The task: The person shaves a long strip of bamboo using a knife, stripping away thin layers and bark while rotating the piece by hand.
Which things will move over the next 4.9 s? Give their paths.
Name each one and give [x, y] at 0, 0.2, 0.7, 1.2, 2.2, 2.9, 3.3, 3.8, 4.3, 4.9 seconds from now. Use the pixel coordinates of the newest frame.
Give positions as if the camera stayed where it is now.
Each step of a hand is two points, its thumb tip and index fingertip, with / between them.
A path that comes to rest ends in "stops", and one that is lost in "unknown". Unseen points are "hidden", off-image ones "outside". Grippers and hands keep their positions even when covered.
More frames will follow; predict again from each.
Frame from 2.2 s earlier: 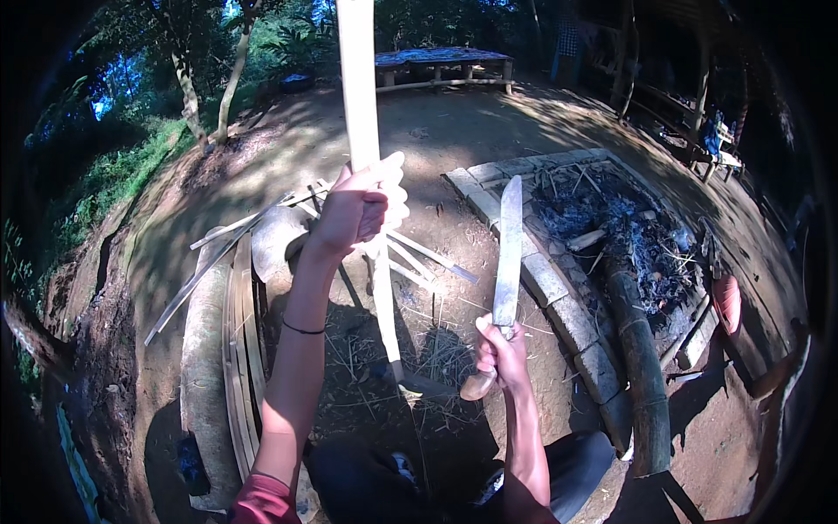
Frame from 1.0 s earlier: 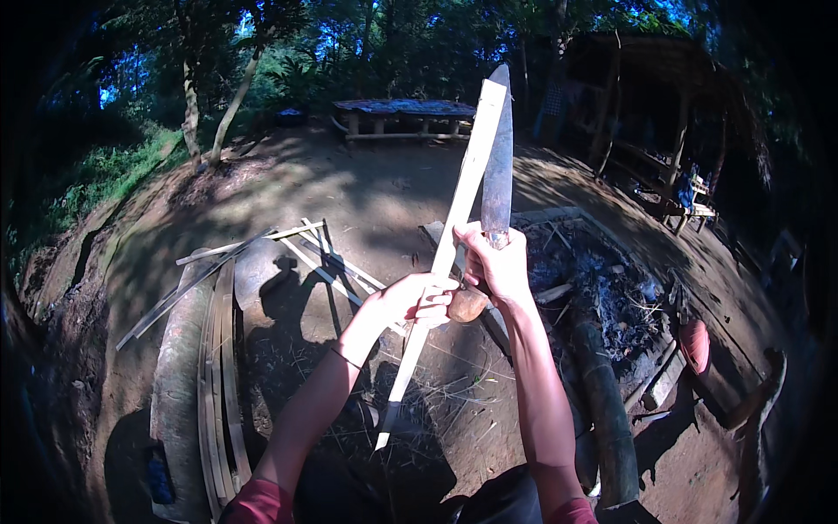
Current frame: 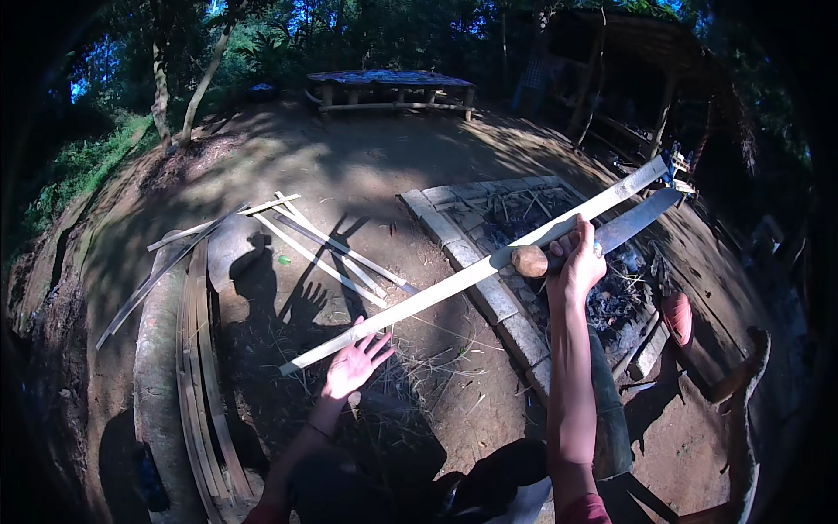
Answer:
long wide bamboo strip: [482, 269] [463, 296] [328, 284] [242, 280] [272, 266] [286, 308] [297, 331] [300, 333] [305, 331] [299, 322]
large knife with wooden handle: [609, 236] [627, 294] [532, 353] [559, 338] [427, 404] [356, 405] [357, 401] [352, 403] [353, 395] [362, 402]
left hand: [352, 341]/[370, 321] [342, 316]/[356, 285] [279, 266]/[291, 263] [206, 231]/[225, 235] [239, 199]/[259, 214] [297, 295]/[301, 316] [294, 305]/[298, 329] [290, 304]/[299, 329] [304, 310]/[310, 333] [295, 319]/[311, 331]
right hand: [584, 217]/[581, 231] [613, 274]/[607, 278] [540, 342]/[540, 345] [555, 342]/[545, 337] [422, 419]/[414, 427] [358, 425]/[357, 435] [358, 420]/[358, 428] [353, 416]/[354, 422] [355, 415]/[356, 422] [360, 422]/[361, 429]

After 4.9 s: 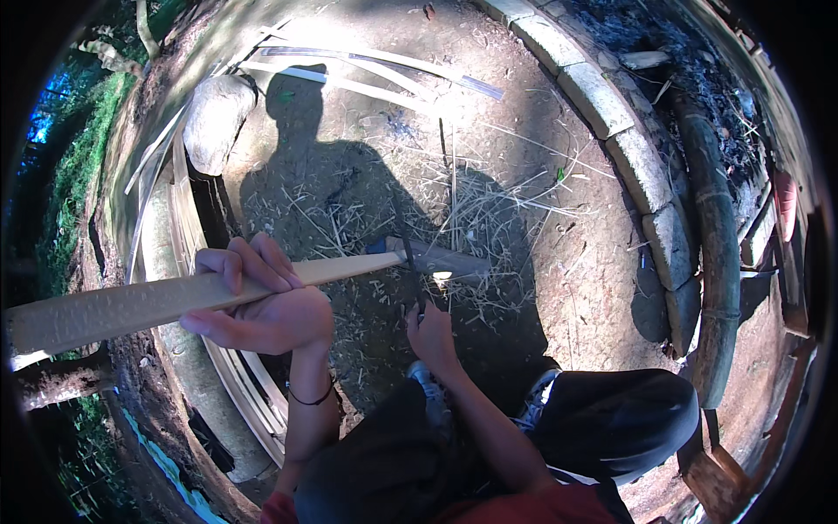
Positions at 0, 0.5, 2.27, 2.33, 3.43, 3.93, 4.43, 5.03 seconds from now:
long wide bamboo strip: [190, 296] [199, 293] [167, 324] [164, 326] [124, 289] [131, 284] [142, 331] [168, 347]
large knife with wooden handle: [414, 275] [387, 281] [424, 273] [421, 269] [411, 266] [426, 270] [420, 279] [405, 284]
left hand: [169, 313]/[233, 283] [165, 281]/[227, 275] [228, 245]/[259, 301] [235, 250]/[264, 306] [223, 228]/[261, 276] [232, 226]/[265, 275] [194, 327]/[242, 292] [195, 353]/[253, 312]
right hand: [414, 309]/[416, 316] [394, 319]/[399, 326] [421, 296]/[426, 306] [421, 295]/[426, 305] [415, 300]/[421, 310] [426, 300]/[431, 308] [420, 307]/[425, 317] [407, 315]/[410, 324]

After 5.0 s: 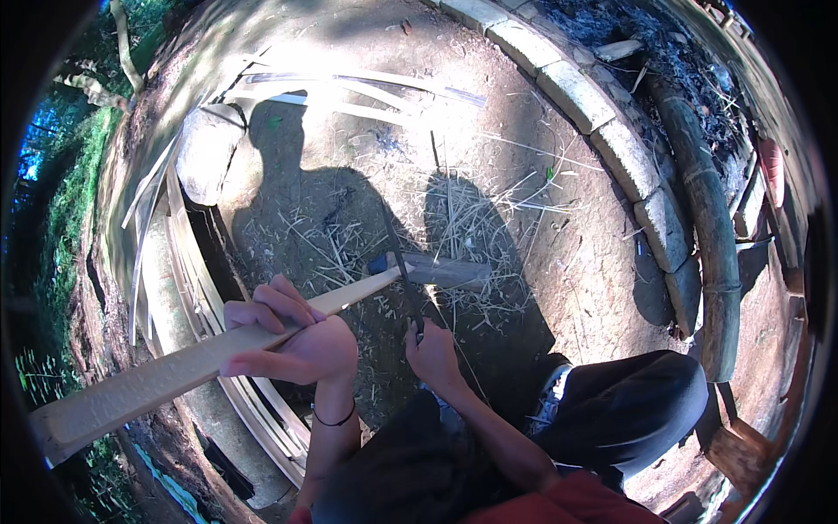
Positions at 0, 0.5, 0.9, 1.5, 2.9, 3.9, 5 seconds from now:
long wide bamboo strip: [183, 368] [179, 351] [167, 352] [164, 365] [154, 344] [158, 348] [178, 336]
left hand: [212, 372]/[267, 329] [209, 351]/[267, 316] [196, 347]/[254, 323] [208, 361]/[262, 326] [224, 353]/[283, 305] [203, 315]/[263, 309] [223, 294]/[283, 299]
right hand: [415, 326]/[419, 335] [411, 311]/[417, 316] [411, 312]/[415, 317] [406, 320]/[410, 325] [415, 308]/[420, 315] [409, 310]/[418, 329] [408, 315]/[410, 328]

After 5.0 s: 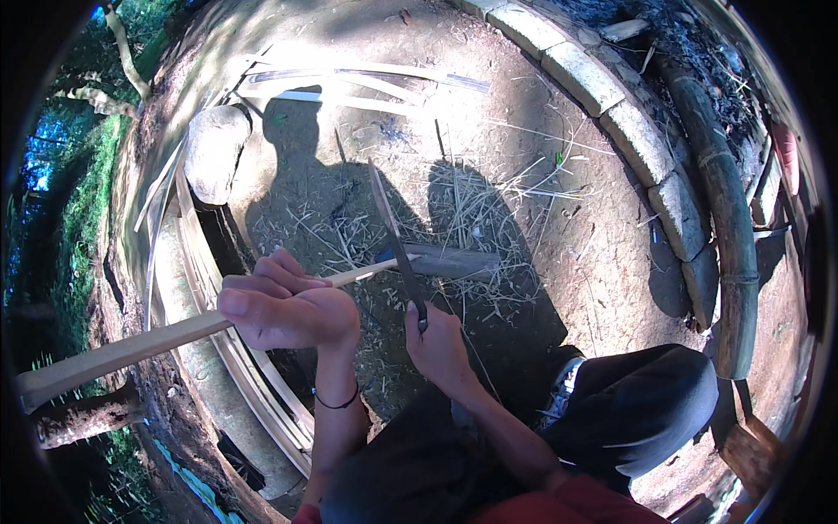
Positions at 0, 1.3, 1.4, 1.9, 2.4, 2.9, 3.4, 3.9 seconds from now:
long wide bamboo strip: [170, 337] [158, 335] [151, 330] [135, 229] [137, 301] [145, 319] [144, 323] [142, 331]
large knife with wooden handle: [410, 282] [432, 278] [434, 280] [451, 322] [432, 336] [414, 313] [412, 305] [412, 303]
left hand: [208, 296]/[270, 298] [219, 297]/[277, 301] [228, 292]/[280, 303] [239, 230]/[250, 225] [274, 285]/[278, 307] [268, 286]/[275, 306] [263, 286]/[271, 306] [257, 290]/[269, 307]
right hand: [411, 308]/[414, 321] [426, 293]/[430, 303] [428, 291]/[432, 301] [445, 298]/[453, 317] [435, 311]/[441, 320] [418, 300]/[424, 309] [421, 297]/[427, 305] [428, 296]/[435, 304]

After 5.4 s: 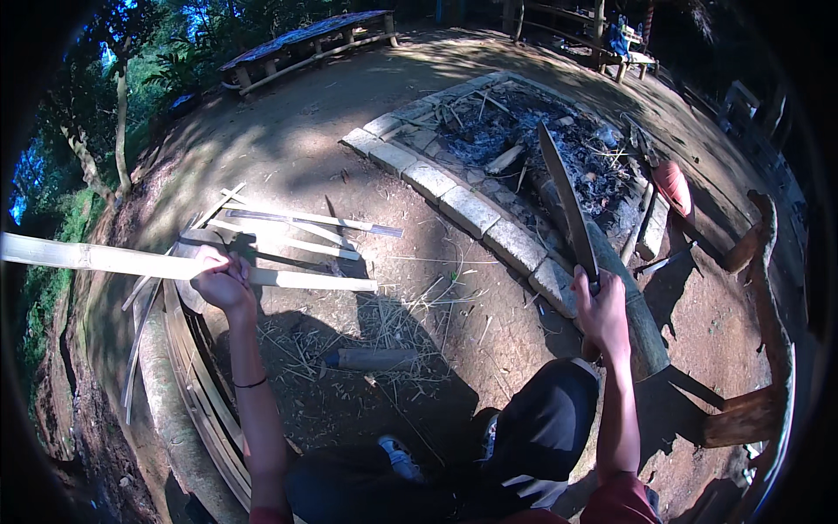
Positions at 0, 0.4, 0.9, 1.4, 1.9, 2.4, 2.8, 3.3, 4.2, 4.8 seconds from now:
long wide bamboo strip: [177, 267] [212, 285] [238, 327] [273, 340] [292, 297] [479, 235] [624, 353] [619, 339] [648, 296] [642, 284]
large knife with wooden handle: [580, 242] [509, 342] [479, 362] stops
left hand: [217, 259]/[217, 263] [238, 275]/[237, 280] [261, 295]/[263, 308] [272, 298]/[268, 306] [360, 275]/[359, 286] [439, 286]/[426, 279] [405, 304]/[402, 309] [408, 307]/[408, 315] [395, 329]/[398, 336] [364, 346]/[367, 352]
right hand: [581, 271]/[585, 287] [509, 355]/[514, 360] [488, 378]/[501, 359] [484, 366]/[477, 377] [472, 364]/[483, 318] [537, 371]/[540, 370] [571, 421]/[568, 432] [576, 406]/[577, 408] [672, 273]/[673, 274] [676, 219]/[680, 215]

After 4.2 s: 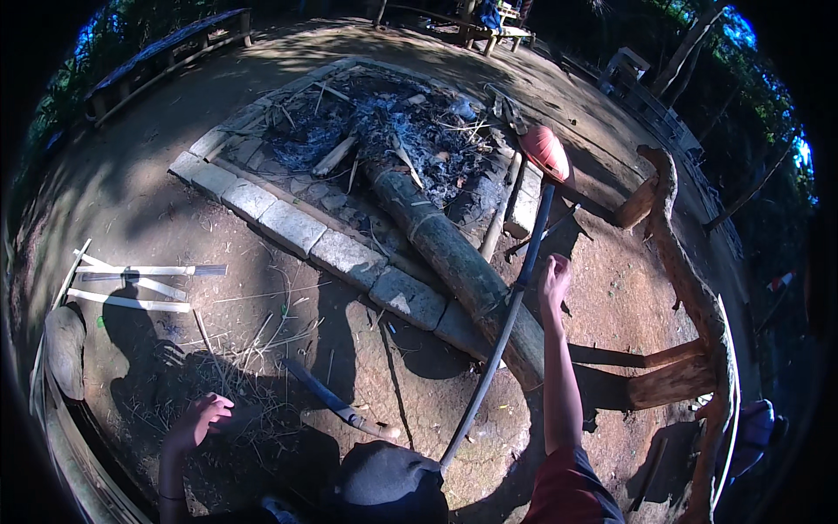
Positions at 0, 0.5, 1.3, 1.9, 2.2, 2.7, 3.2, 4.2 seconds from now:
long wide bamboo strip: [511, 314] [503, 294] [486, 298] stops
narrow pale bamboo strip: [134, 270] [134, 270] [134, 270] [134, 270] [134, 270] [134, 270] [121, 268] [102, 367]
left hand: [218, 404]/[228, 408] [205, 421]/[213, 424] [206, 427]/[213, 434] [229, 468]/[236, 463] [249, 498]/[252, 488] [247, 523]/[250, 520] outside/[248, 522] [72, 365]/[84, 346]
right hand: [550, 259]/[553, 259] [551, 191]/[555, 185] [549, 179]/[552, 181] [364, 245]/[365, 243] [254, 353]/[239, 341] [194, 290]/[195, 281] [192, 289]/[190, 273] [286, 431]/[275, 424]

